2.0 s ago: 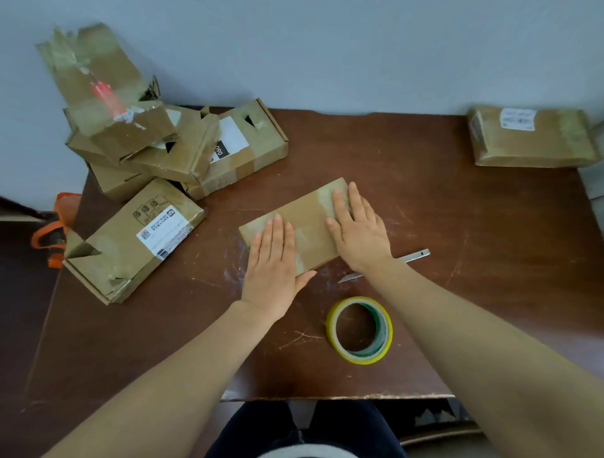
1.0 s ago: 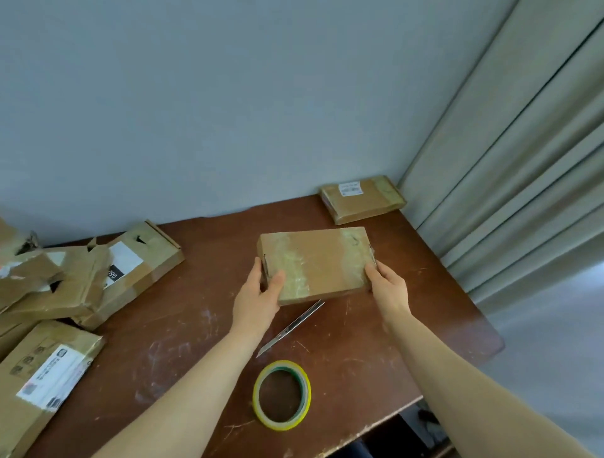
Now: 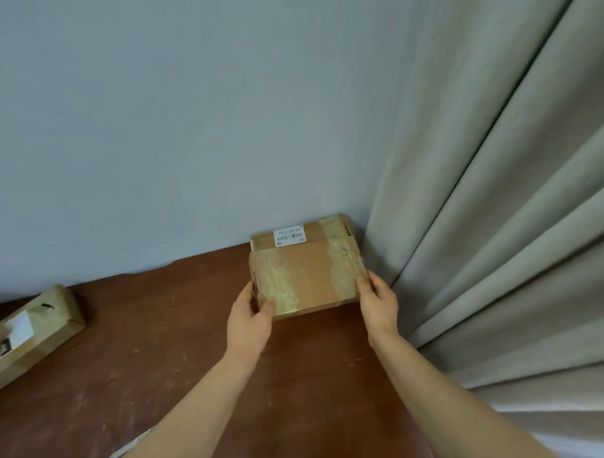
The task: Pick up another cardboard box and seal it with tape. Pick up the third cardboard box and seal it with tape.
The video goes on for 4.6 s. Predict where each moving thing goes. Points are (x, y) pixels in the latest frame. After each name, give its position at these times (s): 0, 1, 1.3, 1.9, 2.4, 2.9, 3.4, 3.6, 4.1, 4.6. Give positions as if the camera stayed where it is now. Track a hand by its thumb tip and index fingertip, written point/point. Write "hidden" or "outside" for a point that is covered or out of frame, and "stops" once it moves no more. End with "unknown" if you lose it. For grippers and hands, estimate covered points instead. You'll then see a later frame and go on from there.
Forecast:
plain taped cardboard box: (309, 277) (303, 240) (304, 239) (251, 258) stops
flat cardboard box with white label and torn corner: outside outside outside outside outside outside (11, 446) (58, 442) (79, 427) (80, 427)
left hand: (271, 299)/(257, 279) (278, 260)/(258, 245) (276, 269)/(246, 255) (99, 350)/(85, 335) outside outside outside outside outside outside
right hand: (359, 275)/(364, 267) (343, 240)/(347, 235) (341, 242)/(356, 228) (159, 329)/(145, 320) (29, 397)/(11, 401) outside outside (14, 445)/(28, 421) outside outside

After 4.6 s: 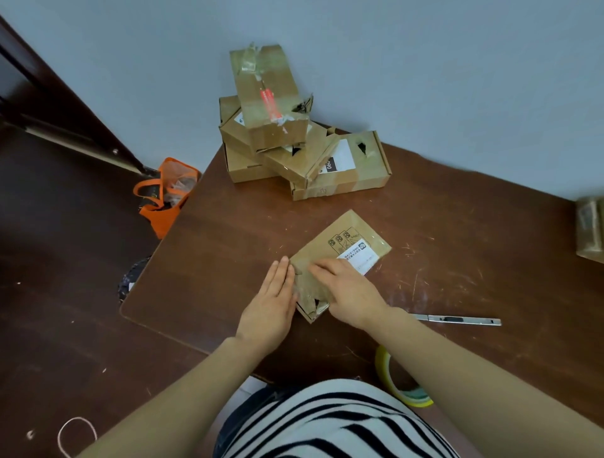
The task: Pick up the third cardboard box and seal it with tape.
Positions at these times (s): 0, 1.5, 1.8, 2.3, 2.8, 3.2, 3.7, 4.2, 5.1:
left hand: (298, 291)/(289, 261) (296, 292)/(279, 257) (324, 317)/(290, 261) (323, 301)/(275, 258) (316, 299)/(275, 259) (321, 292)/(275, 260) (315, 297)/(275, 259) (317, 297)/(274, 258) (305, 288)/(273, 257)
right hand: (329, 293)/(307, 259) (342, 292)/(320, 272) (323, 300)/(321, 292) (324, 298)/(325, 293) (320, 300)/(325, 294) (322, 297)/(327, 295) (320, 298)/(326, 294) (320, 300)/(326, 295) (364, 283)/(360, 280)

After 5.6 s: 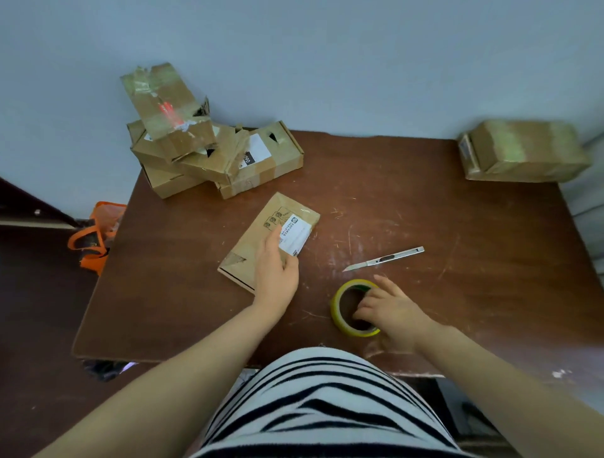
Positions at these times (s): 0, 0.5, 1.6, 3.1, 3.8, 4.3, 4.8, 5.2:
yellow roll of packing tape: (359, 308) (362, 280) (423, 232) (423, 204) stops
silver utility knife: (385, 259) (385, 259) (385, 259) (385, 259) (394, 227) (383, 233) (385, 236) (378, 250)
piece of clear tape: hidden hidden hidden hidden hidden hidden (357, 217) (337, 207)
left hand: (288, 254)/(280, 226) (334, 239)/(347, 253) (340, 194)/(342, 200) (337, 217)/(336, 217) (338, 214)/(336, 215) (340, 211)/(340, 212) (343, 213)/(345, 213) (322, 202)/(325, 203)
right hand: (364, 364)/(358, 329) (368, 301)/(369, 302) (415, 209)/(418, 231) (370, 242)/(376, 216) (396, 232)/(388, 225) (399, 256)/(388, 228) (391, 242)/(385, 232) (385, 256)/(377, 246)

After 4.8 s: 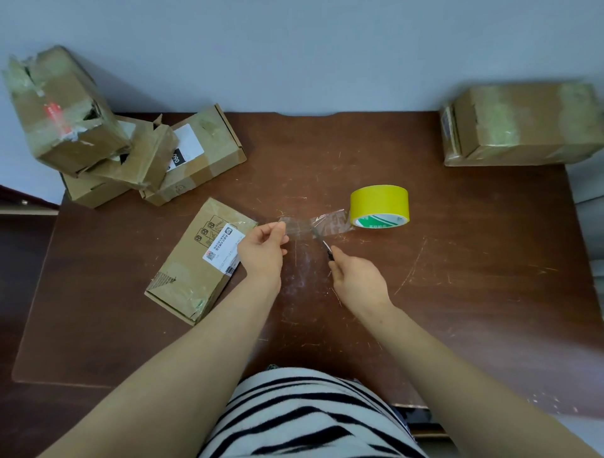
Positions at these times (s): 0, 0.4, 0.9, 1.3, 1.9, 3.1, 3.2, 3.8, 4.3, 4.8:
silver utility knife: (327, 249) (321, 265) (327, 271) (332, 276) stops
piece of clear tape: (296, 228) (270, 219) (247, 255) (206, 304) (161, 296) (171, 285) (167, 286) hidden hidden hidden
left hand: (280, 224)/(280, 224) (252, 213)/(253, 215) (245, 248)/(243, 252) (190, 292)/(187, 299) (145, 289)/(140, 293) (149, 272)/(139, 260) (138, 271)/(134, 256) (188, 304)/(172, 272) (211, 327)/(175, 278) (204, 315)/(179, 279)
right hand: (334, 257)/(333, 241) (327, 272)/(323, 257) (270, 239)/(277, 233) (216, 307)/(216, 303) (178, 296)/(177, 295) (184, 287)/(194, 270) (185, 287)/(192, 272) (206, 271)/(207, 244) (201, 276)/(209, 243) (208, 276)/(210, 244)

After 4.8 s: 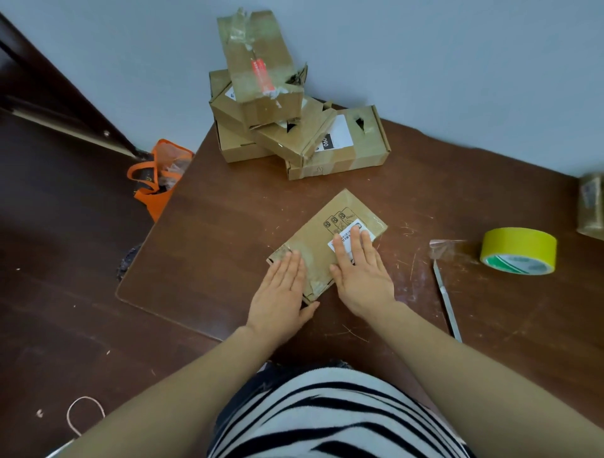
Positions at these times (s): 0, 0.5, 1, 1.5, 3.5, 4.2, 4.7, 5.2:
yellow roll of packing tape: (518, 251) (518, 251) (518, 251) (518, 251) (514, 275) (479, 367) (515, 424) outside
left hand: (322, 297)/(300, 255) (315, 305)/(297, 238) (329, 319)/(316, 257) (291, 259)/(277, 241) (406, 278)/(403, 287) (395, 275)/(394, 277) (387, 296)/(391, 303) (383, 305)/(384, 308)
right hand: (333, 261)/(339, 232) (332, 261)/(338, 231) (332, 261)/(339, 231) (333, 261)/(338, 231) (475, 251)/(483, 247) (454, 336)/(449, 298) (516, 398)/(497, 368) (488, 385)/(513, 384)

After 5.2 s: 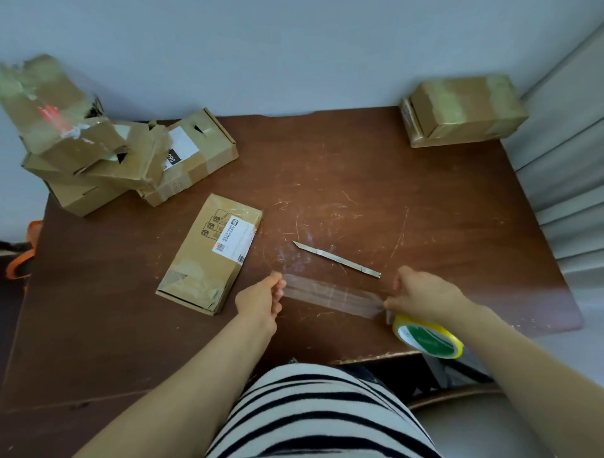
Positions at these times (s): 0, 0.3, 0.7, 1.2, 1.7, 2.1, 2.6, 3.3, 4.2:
yellow roll of packing tape: (428, 333) (413, 306) stops
silver utility knife: (338, 259) (338, 259) (338, 259) (326, 242) (333, 324) (313, 335) (336, 235) (329, 237) (329, 237)
piece of clear tape: hidden hidden hidden hidden hidden hidden (269, 268) (238, 310) (205, 297)
left hand: (282, 278)/(283, 280) (282, 284)/(275, 277) (279, 277)/(277, 276) (281, 276)/(278, 275) (280, 276)/(279, 275) (283, 274)/(281, 272) (263, 255)/(265, 263) (227, 301)/(224, 298) (174, 316)/(181, 293)
right hand: (382, 300)/(399, 289) (377, 282)/(380, 271) (300, 335)/(308, 294) (331, 249)/(334, 243) (317, 298)/(313, 323) (301, 318)/(302, 347) (342, 248)/(344, 251) (244, 307)/(246, 307) (220, 296)/(222, 298)

